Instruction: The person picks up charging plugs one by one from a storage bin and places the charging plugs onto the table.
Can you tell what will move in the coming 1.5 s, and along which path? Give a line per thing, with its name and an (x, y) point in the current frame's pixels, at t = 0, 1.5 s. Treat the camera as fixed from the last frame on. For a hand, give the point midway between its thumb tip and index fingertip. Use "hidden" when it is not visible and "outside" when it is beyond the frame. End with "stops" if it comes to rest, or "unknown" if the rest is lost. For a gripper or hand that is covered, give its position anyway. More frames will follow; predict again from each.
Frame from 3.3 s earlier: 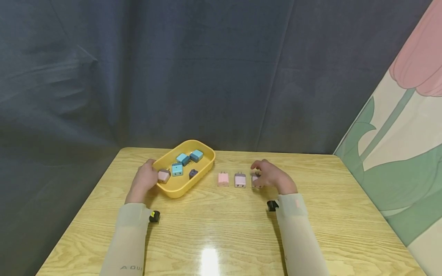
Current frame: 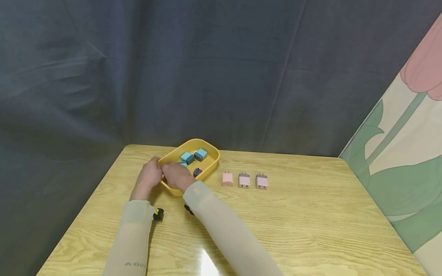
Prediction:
right hand: (169, 178) (179, 174)

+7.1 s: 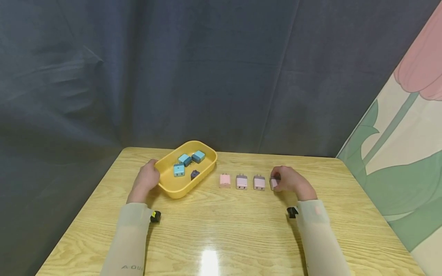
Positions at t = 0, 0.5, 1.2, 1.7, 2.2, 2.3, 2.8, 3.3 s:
right hand: (278, 185) (277, 185) (277, 183) (277, 181) (276, 178) (276, 177) (269, 170) (236, 165)

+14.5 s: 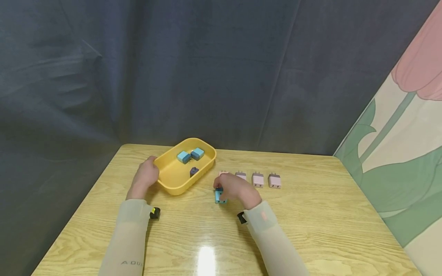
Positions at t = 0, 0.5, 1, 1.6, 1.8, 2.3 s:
right hand: (222, 195) (223, 195) (222, 188) (225, 175) (223, 171) (209, 155)

